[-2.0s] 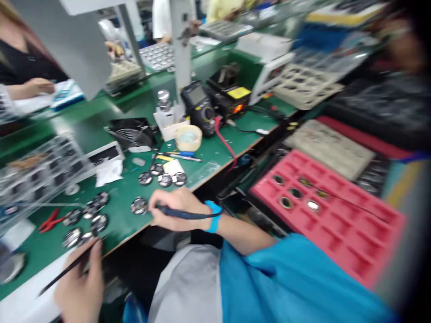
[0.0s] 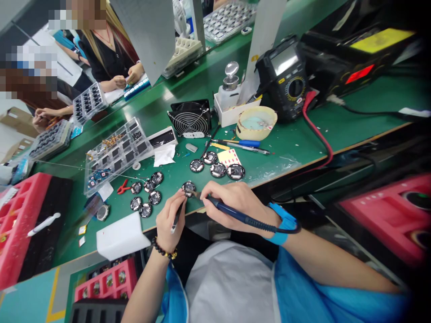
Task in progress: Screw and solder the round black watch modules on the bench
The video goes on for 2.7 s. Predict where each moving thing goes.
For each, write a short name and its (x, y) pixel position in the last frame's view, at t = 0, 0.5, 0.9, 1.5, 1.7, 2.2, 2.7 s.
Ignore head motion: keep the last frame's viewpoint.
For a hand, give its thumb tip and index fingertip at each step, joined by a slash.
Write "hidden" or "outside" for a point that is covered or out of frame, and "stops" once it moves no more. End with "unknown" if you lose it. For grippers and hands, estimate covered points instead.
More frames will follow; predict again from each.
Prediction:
dark blue soldering iron: (228, 211) (226, 211) (226, 211) (228, 210) (230, 211) (230, 210) (283, 178)
right hand: (207, 199)/(205, 200) (206, 200)/(205, 201) (208, 201)/(204, 201) (207, 200)/(205, 200) (207, 200)/(205, 200) (209, 199)/(207, 198) (255, 161)/(253, 158)

